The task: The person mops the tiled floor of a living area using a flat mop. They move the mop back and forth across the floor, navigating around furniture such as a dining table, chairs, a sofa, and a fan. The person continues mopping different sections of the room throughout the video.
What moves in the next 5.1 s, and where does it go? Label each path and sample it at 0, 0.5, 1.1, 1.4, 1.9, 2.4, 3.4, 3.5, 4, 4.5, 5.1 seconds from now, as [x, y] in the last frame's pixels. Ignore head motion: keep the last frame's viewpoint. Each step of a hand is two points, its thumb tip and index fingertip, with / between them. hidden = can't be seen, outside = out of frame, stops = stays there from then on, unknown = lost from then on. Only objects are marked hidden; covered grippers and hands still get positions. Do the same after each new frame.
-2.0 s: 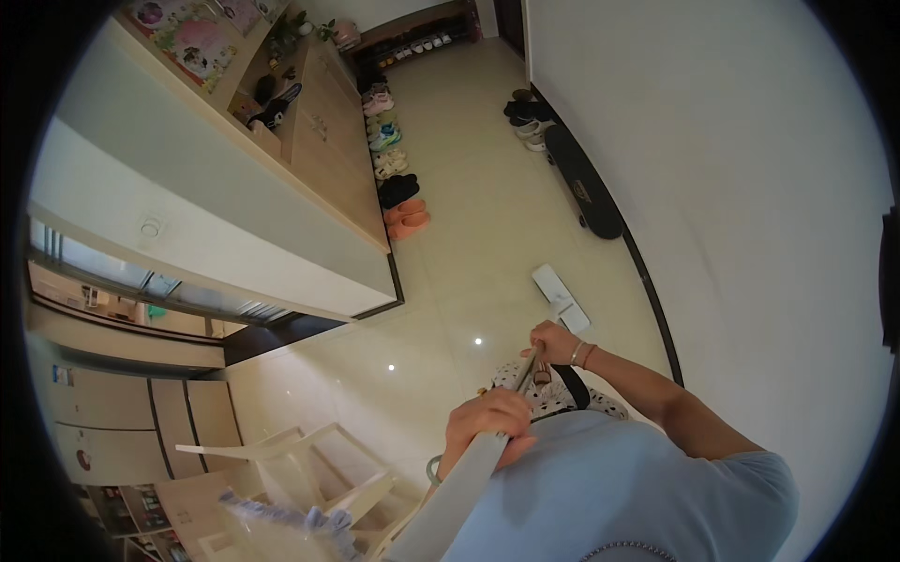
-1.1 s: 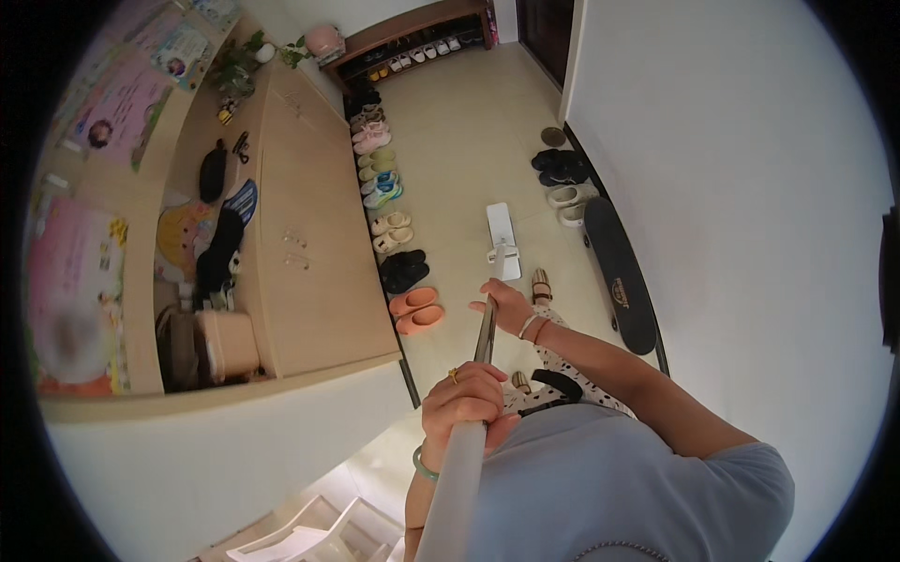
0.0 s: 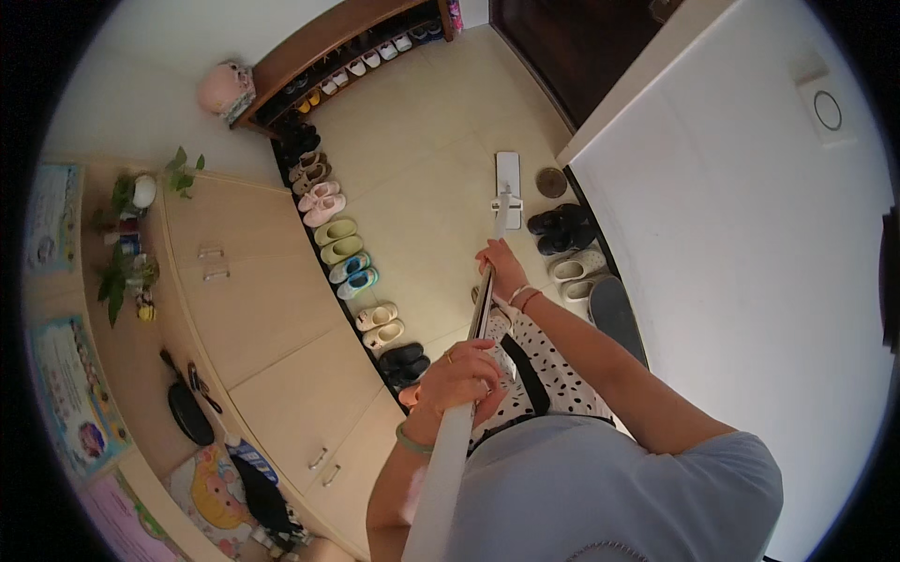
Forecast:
white flat mop with metal pole: [485, 292] [512, 152] [470, 66] [408, 81] [358, 147] [393, 320] [369, 193] [377, 219] [441, 415] [403, 351] [458, 182]
left hand: [506, 387]/[487, 395] [535, 194]/[517, 186] [473, 63]/[456, 60] [405, 82]/[388, 84] [357, 152]/[359, 157] [362, 421]/[383, 418] [354, 220]/[354, 223] [362, 264]/[365, 265] [430, 527]/[454, 521] [362, 471]/[379, 474] [446, 212]/[449, 222]
right hand: [484, 269]/[480, 261] [503, 155]/[499, 148] [474, 73]/[469, 68] [419, 94]/[414, 93] [359, 157]/[364, 153] [417, 325]/[418, 322] [382, 181]/[384, 180] [394, 209]/[394, 209] [460, 404]/[461, 400] [426, 340]/[429, 337] [463, 171]/[467, 168]

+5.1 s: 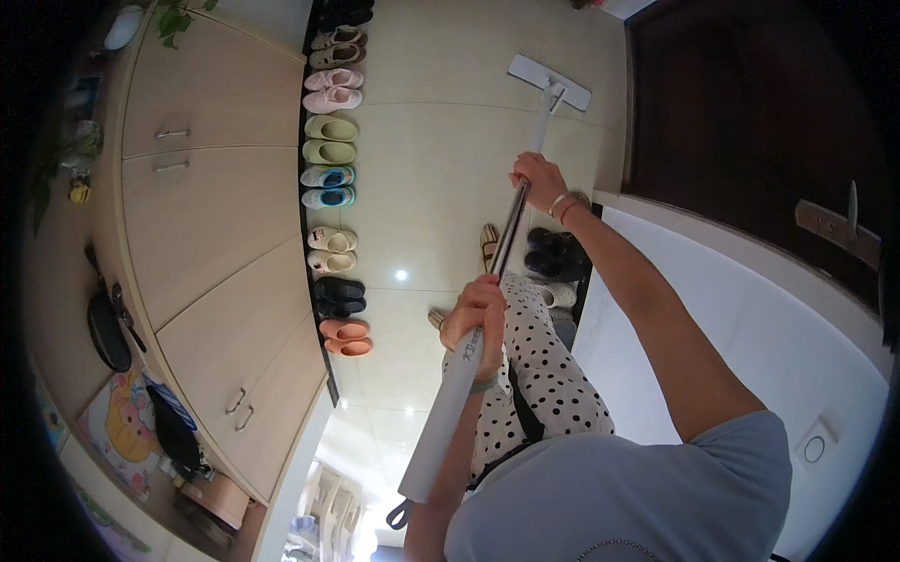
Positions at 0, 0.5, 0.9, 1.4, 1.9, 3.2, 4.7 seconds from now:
white flat mop with metal pole: [515, 218] [476, 350] [422, 491] [405, 430] [394, 415] [464, 421] [438, 443]
left hand: [497, 303]/[494, 320] [475, 456]/[471, 469] outside [405, 521]/[404, 524] [393, 507]/[398, 511] [465, 507]/[465, 515] [422, 523]/[426, 521]
right hand: [515, 177]/[522, 178] [468, 308]/[469, 308] [421, 449]/[424, 446] [411, 380]/[414, 380] [402, 357]/[403, 355] [464, 357]/[467, 355] [441, 392]/[440, 390]

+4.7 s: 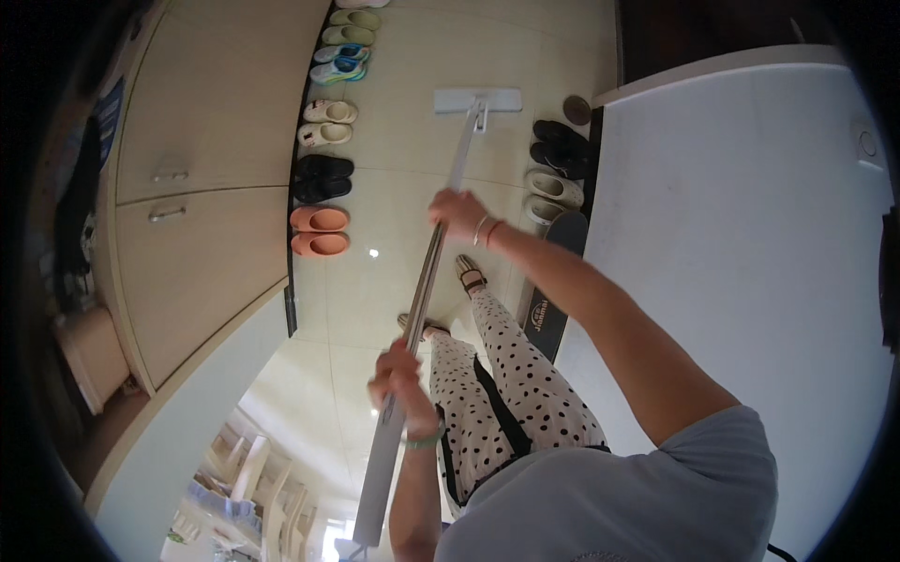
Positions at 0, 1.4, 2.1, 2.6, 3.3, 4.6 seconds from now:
white flat mop with metal pole: [435, 253] [377, 458] [358, 526] [340, 511] [351, 502] [374, 500]
orange slipper: [321, 244] [321, 244] [321, 244] [307, 287] [322, 267] [322, 267]
left hand: [395, 369]/[400, 379] [379, 559]/[387, 560] outside outside outside outside
right hand: [438, 226]/[438, 223] [376, 415]/[383, 411] [368, 497]/[367, 496] [342, 465]/[347, 464] [354, 449]/[363, 445] [384, 459]/[386, 458]

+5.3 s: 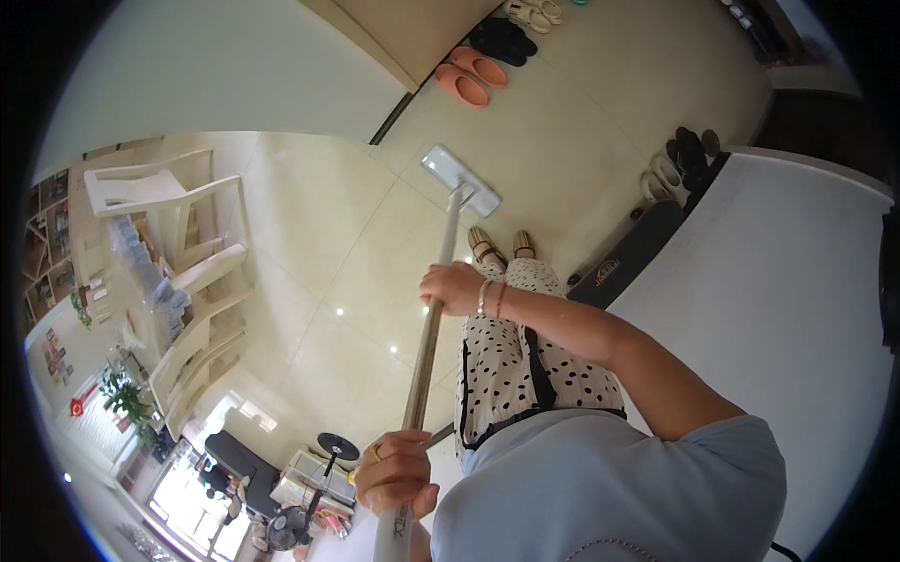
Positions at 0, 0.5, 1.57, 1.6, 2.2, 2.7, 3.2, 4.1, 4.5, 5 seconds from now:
white flat mop with metal pole: [430, 329] [573, 250] [414, 366] [414, 365] [524, 305] [489, 296] [377, 404] [453, 346] [527, 278] [364, 354]
left hand: [446, 485]/[420, 484] [564, 330]/[558, 343] [440, 468]/[426, 479] [442, 468]/[426, 478] [524, 382]/[511, 389] [478, 365]/[471, 374] [381, 492]/[380, 498] [451, 438]/[438, 444] [520, 344]/[511, 353] [354, 449]/[352, 459]
right hand: [431, 303]/[433, 303] [564, 219]/[569, 222] [396, 339]/[402, 337] [396, 339]/[402, 338] [524, 270]/[530, 269] [495, 257]/[494, 256] [374, 370]/[382, 367] [460, 303]/[463, 303] [534, 231]/[536, 231] [371, 316]/[372, 313]

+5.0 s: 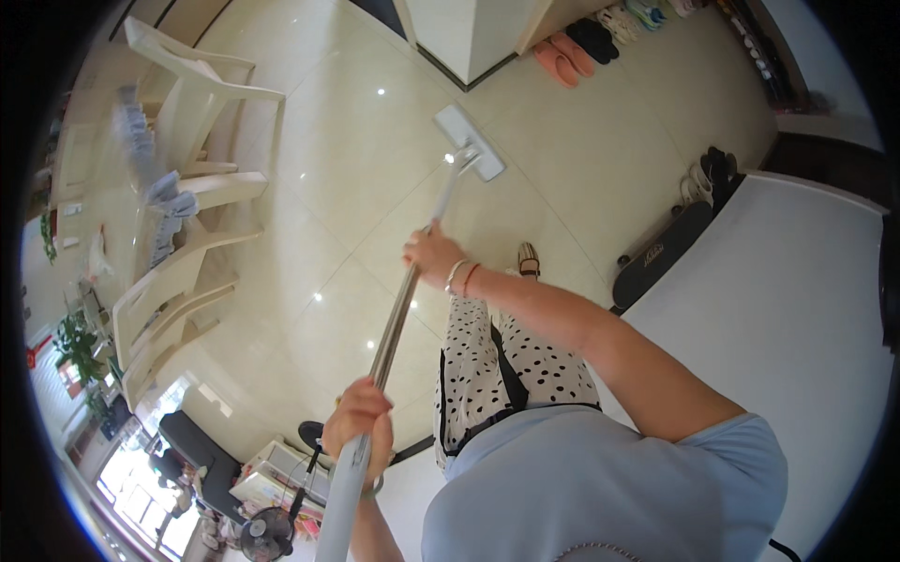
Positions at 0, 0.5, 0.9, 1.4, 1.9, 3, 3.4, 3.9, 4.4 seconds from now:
white flat mop with metal pole: [406, 291] [357, 352] [491, 312] [595, 251] [357, 245] [300, 33] outside [257, 63] [282, 194]
left hand: [386, 411]/[381, 427] [384, 465]/[367, 478] [520, 433]/[494, 439] [606, 316]/[597, 320] [296, 331]/[279, 346] [265, 37]/[255, 46] outside/[259, 1] [222, 78]/[219, 80] [226, 282]/[233, 285]
right hand: [408, 262]/[408, 260] [360, 330]/[361, 329] [485, 272]/[489, 274] [591, 219]/[594, 221] [388, 222]/[396, 225] [324, 41]/[325, 38] [310, 3]/outside [283, 69]/[283, 68] [321, 194]/[317, 191]

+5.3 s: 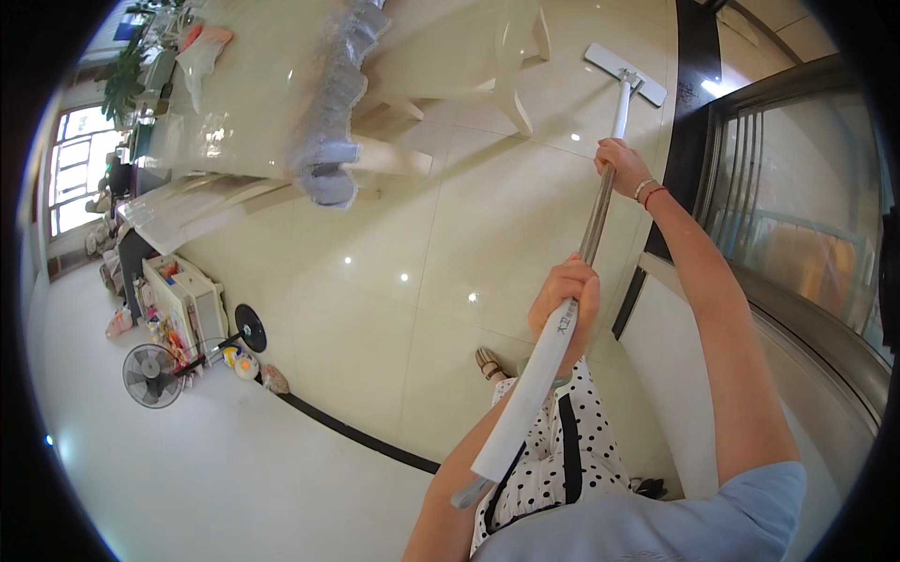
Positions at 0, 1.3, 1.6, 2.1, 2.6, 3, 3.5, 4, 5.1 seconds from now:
white flat mop with metal pole: [600, 208] [462, 400] [544, 255] [592, 249] [510, 385] [421, 456] [444, 390] [421, 230] [409, 487]
left hand: [588, 284]/[584, 296] [394, 524]/[394, 522] [491, 360]/[491, 369] [557, 329]/[552, 343] [456, 480]/[447, 490] [397, 561]/outside [432, 510]/[412, 521] [404, 329]/[379, 347] outside
right hand: [600, 165]/[602, 165] [486, 361]/[486, 362] [559, 214]/[559, 214] [603, 211]/[603, 211] [527, 339]/[530, 341] [426, 417]/[438, 417] [453, 324]/[462, 332] [434, 178]/[439, 179] [427, 442]/[430, 443]

